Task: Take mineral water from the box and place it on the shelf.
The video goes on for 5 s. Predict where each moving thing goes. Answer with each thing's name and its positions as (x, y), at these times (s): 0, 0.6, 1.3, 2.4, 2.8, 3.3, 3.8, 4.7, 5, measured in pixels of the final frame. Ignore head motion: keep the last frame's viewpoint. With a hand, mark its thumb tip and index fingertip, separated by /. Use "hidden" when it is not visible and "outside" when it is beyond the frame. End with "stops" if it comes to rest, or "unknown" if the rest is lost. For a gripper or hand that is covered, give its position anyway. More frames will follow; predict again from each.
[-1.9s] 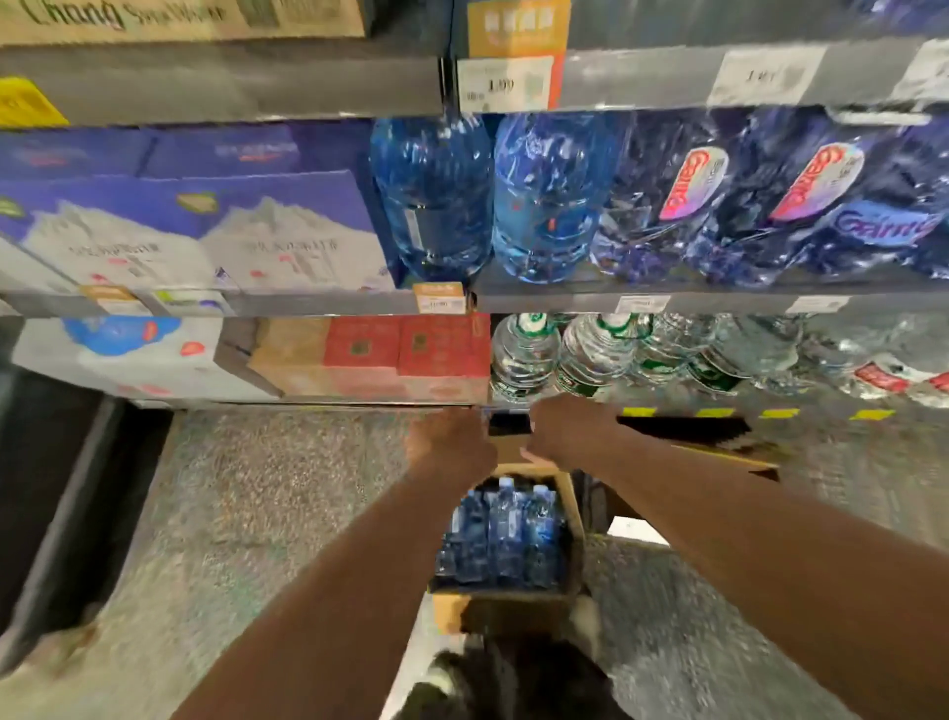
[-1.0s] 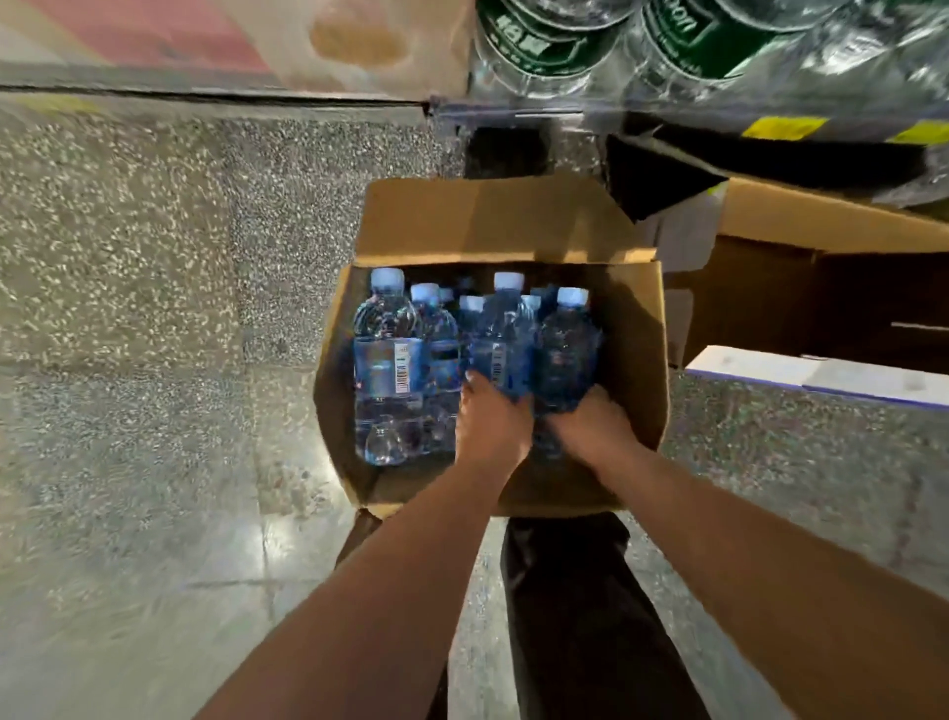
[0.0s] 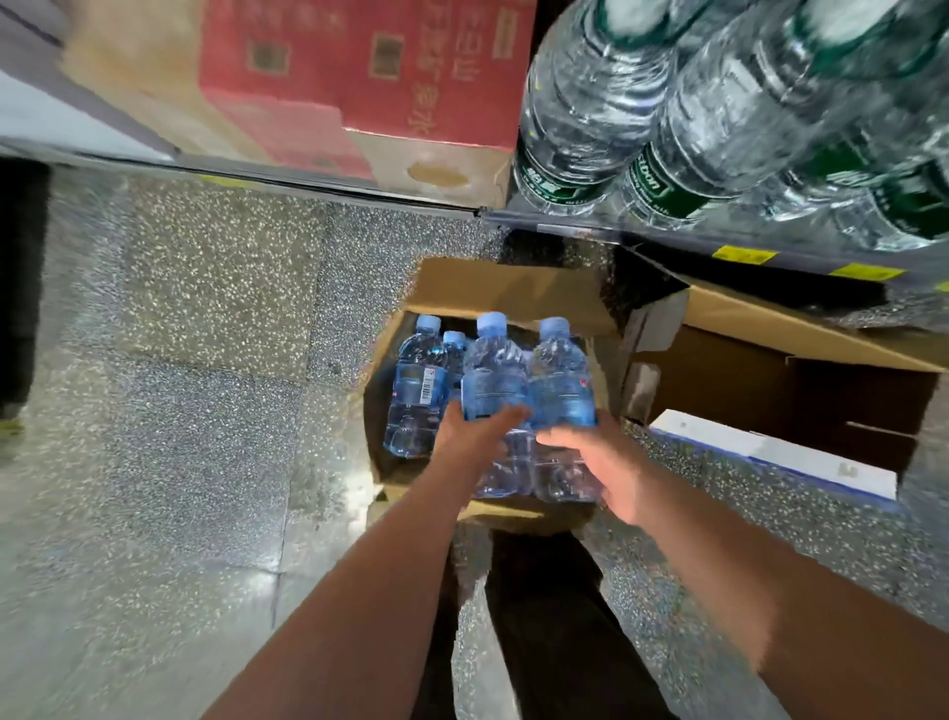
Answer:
small blue-label water bottle: (494, 401) (349, 306) hidden hidden hidden hidden hidden hidden hidden
small blue-label water bottle: (560, 407) (522, 364) hidden hidden hidden hidden hidden hidden hidden
left hand: (539, 399)/(497, 402) (350, 325)/(372, 349) unknown
right hand: (530, 441)/(532, 423) (425, 513)/(450, 397) unknown

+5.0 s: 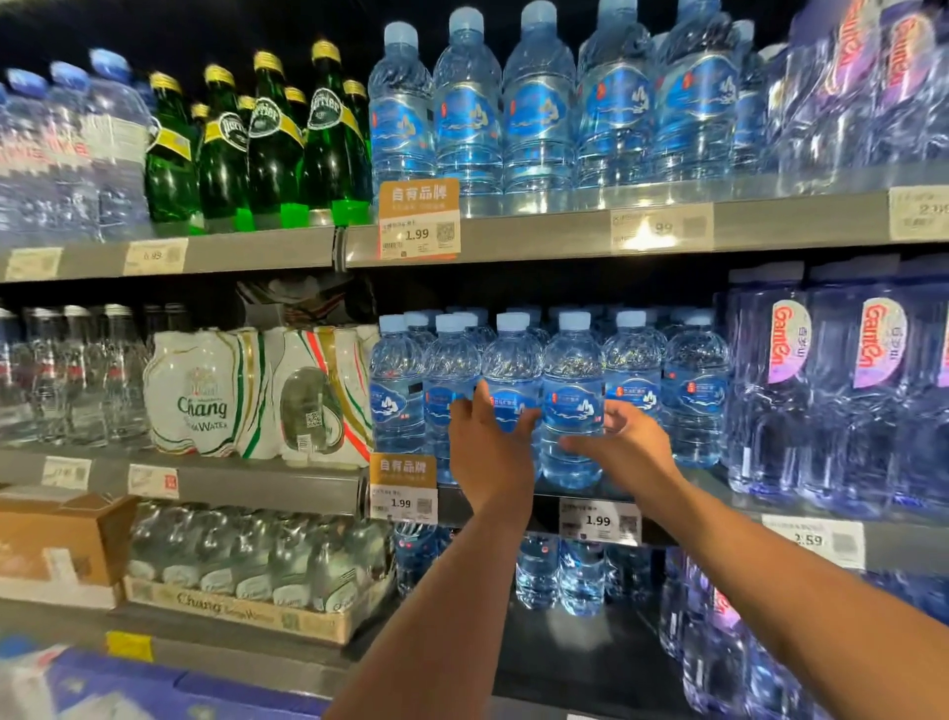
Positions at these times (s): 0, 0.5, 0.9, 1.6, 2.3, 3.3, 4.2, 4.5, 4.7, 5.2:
left hand: (534, 404)/(471, 376) (504, 486)/(481, 439) (419, 644)/(411, 606) outside outside outside outside outside outside outside
right hand: (558, 437)/(589, 414) (577, 507)/(599, 515) (500, 681)/(520, 664) outside outside outside outside outside outside outside

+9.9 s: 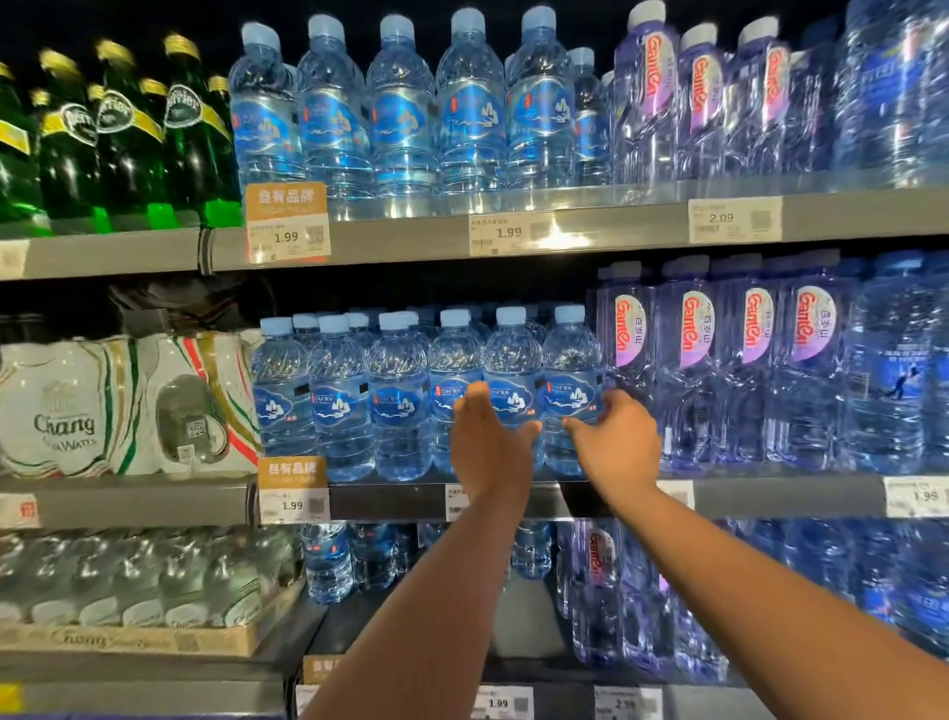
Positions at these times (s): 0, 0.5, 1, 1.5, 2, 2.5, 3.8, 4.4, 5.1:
left hand: (535, 416)/(479, 384) (532, 432)/(482, 395) (531, 432)/(480, 403) (463, 500)/(458, 469) outside outside outside outside outside
right hand: (563, 415)/(600, 398) (560, 425)/(597, 405) (560, 422)/(594, 414) (518, 502)/(546, 496) outside outside outside outside outside

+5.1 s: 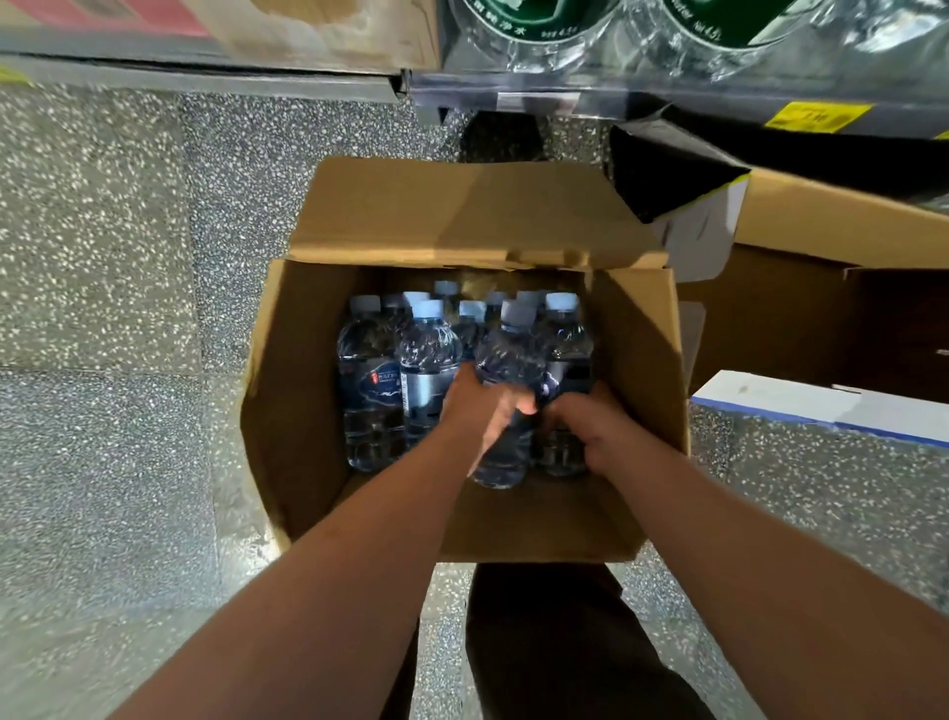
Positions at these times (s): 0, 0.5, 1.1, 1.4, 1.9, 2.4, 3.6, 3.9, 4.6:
small blue-label water bottle: (507, 393) (455, 414) hidden hidden hidden hidden hidden hidden hidden
small blue-label water bottle: (562, 384) (556, 405) hidden hidden hidden hidden hidden hidden hidden
left hand: (539, 408)/(505, 379) (509, 414)/(443, 369) unknown
right hand: (536, 428)/(545, 391) (548, 485)/(545, 455) unknown

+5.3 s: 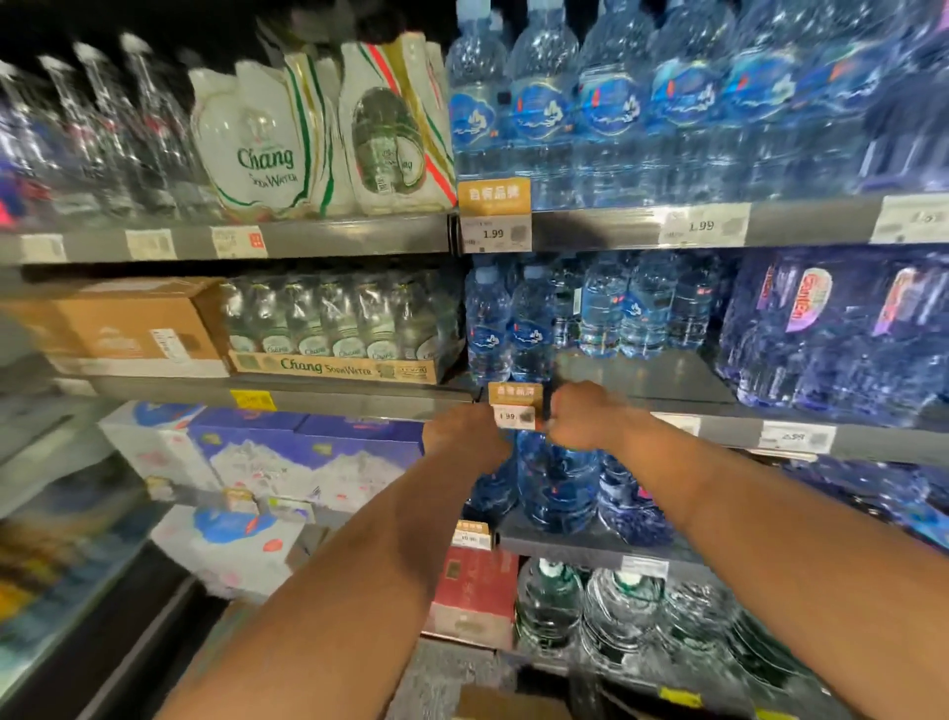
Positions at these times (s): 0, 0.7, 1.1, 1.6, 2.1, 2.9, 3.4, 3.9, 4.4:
small blue-label water bottle: hidden hidden hidden outside outside outside outside outside (410, 699)
small blue-label water bottle: hidden hidden hidden hidden outside outside outside outside (470, 701)
left hand: (494, 438)/(482, 427) (428, 623)/(424, 599) (477, 707)/(476, 682) outside outside outside outside outside outside/(431, 701)
right hand: (545, 429)/(559, 431) (482, 641)/(493, 654) outside/(532, 714) outside outside outside outside outside outside/(456, 697)

